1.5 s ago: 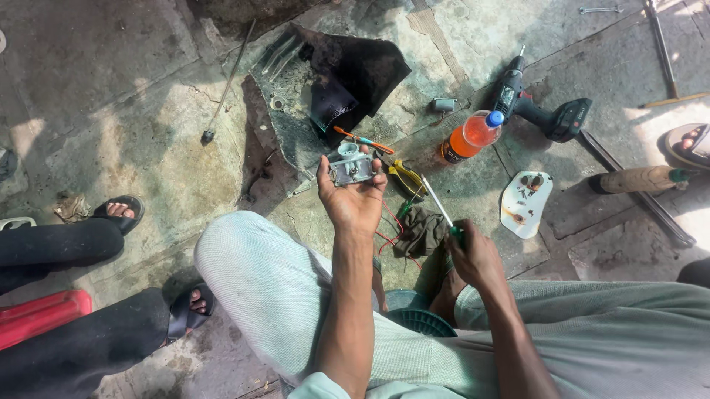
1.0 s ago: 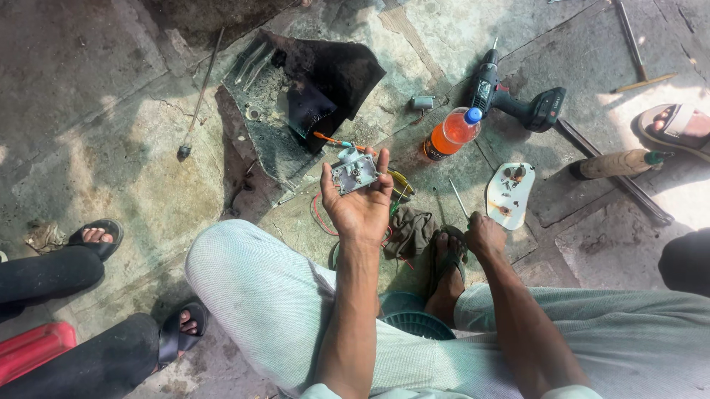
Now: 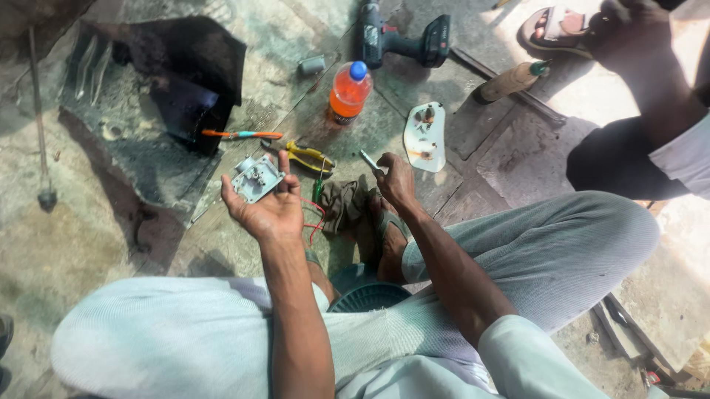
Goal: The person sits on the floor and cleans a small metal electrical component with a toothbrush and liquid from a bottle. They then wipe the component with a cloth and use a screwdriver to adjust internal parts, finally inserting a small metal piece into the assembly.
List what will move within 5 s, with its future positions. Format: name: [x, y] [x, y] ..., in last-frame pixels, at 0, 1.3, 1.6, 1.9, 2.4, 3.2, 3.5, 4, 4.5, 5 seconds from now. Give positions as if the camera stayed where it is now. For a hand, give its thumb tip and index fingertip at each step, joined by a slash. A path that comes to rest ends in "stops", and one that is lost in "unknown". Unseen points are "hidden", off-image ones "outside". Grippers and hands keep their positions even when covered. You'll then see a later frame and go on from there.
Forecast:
grey metal carburetor body: [256, 178] [286, 170] [288, 170] [290, 171] [293, 168] [313, 158] [337, 159] [354, 219] [334, 227] [307, 223]
green-handled screwdriver: [373, 164] [385, 190] stops
cream plastic carburetor float: [425, 115] [425, 115] [425, 115] [425, 115] [419, 119] [421, 113] [432, 127] [386, 166] [357, 167] [325, 160]
left hand: [220, 177]/[249, 157] [258, 160]/[280, 151] [259, 161]/[281, 151] [261, 161]/[283, 153] [265, 159]/[285, 151] [281, 155]/[309, 137] [300, 160]/[334, 139] [321, 192]/[344, 184] [323, 199]/[326, 193] [300, 199]/[297, 189]
right hand: [379, 166]/[383, 161] [427, 139]/[430, 140] [435, 141]/[439, 139] [443, 123]/[441, 121] [425, 111]/[436, 106] [415, 124]/[428, 100] [429, 154]/[428, 113] [389, 204]/[377, 151] [350, 178]/[355, 164] [301, 162]/[347, 137]

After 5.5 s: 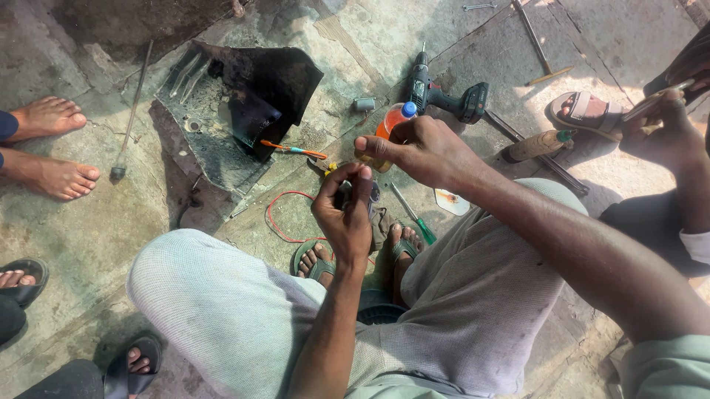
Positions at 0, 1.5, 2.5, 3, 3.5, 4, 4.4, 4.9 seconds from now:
grey metal carburetor body: [362, 196] [355, 189] [354, 185] [352, 185] [352, 185] [352, 195] [363, 197] [369, 196]
cream plastic carburetor float: [375, 160] hidden hidden hidden hidden [362, 166] [401, 180] [383, 194]
left hand: [365, 173]/[364, 167] [337, 168]/[342, 165] [336, 167]/[340, 164] [338, 168]/[339, 163] [334, 166]/[340, 162] [320, 178]/[338, 166] [328, 182]/[349, 165] [350, 189]/[376, 163]
right hand: [364, 149]/[388, 159] [338, 155]/[376, 165] [335, 153]/[371, 165] [336, 153]/[371, 167] [337, 152]/[371, 164] [367, 192]/[378, 147] [405, 208]/[415, 151] [392, 225]/[392, 162]

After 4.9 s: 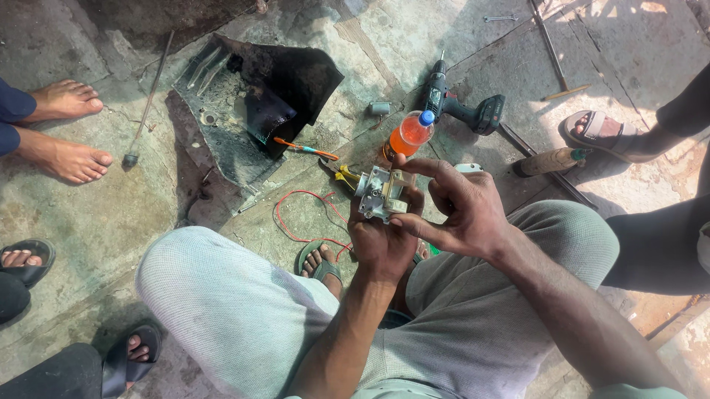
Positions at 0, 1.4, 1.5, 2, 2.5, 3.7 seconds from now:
grey metal carburetor body: [379, 194] [453, 243] [451, 253] [453, 190] [446, 183] [438, 177]
cream plastic carburetor float: [396, 192] [546, 313] [540, 291] [516, 197] [480, 178] [457, 179]
left hand: [360, 185]/[389, 161] [412, 195]/[473, 184] [411, 193]/[470, 182] [402, 192]/[476, 155] [403, 182]/[468, 135] [400, 186]/[455, 140]
right hand: [401, 223]/[406, 160] [609, 326]/[563, 266] [621, 338]/[571, 281] [533, 251]/[523, 149] [487, 219]/[492, 141] [461, 214]/[470, 145]

